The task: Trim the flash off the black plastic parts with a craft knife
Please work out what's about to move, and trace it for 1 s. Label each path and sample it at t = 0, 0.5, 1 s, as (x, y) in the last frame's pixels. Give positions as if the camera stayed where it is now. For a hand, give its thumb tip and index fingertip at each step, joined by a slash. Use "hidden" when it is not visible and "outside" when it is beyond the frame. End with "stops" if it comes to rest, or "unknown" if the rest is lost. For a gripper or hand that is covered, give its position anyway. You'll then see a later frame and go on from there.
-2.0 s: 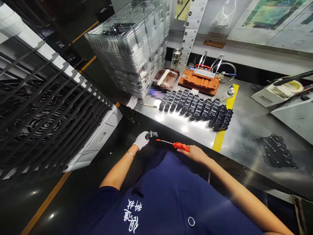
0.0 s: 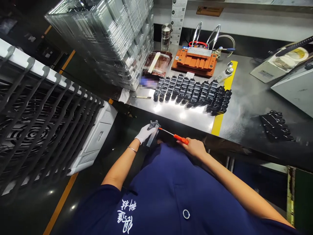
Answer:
black plastic part: (153, 133) (159, 136) (227, 118)
red-handled trimming tool: (177, 137) (186, 145) (247, 157)
left hand: (155, 129)/(155, 125) (163, 128)/(162, 128) (229, 122)/(225, 118)
right hand: (177, 142)/(185, 145) (187, 149)/(193, 154) (245, 157)/(235, 162)

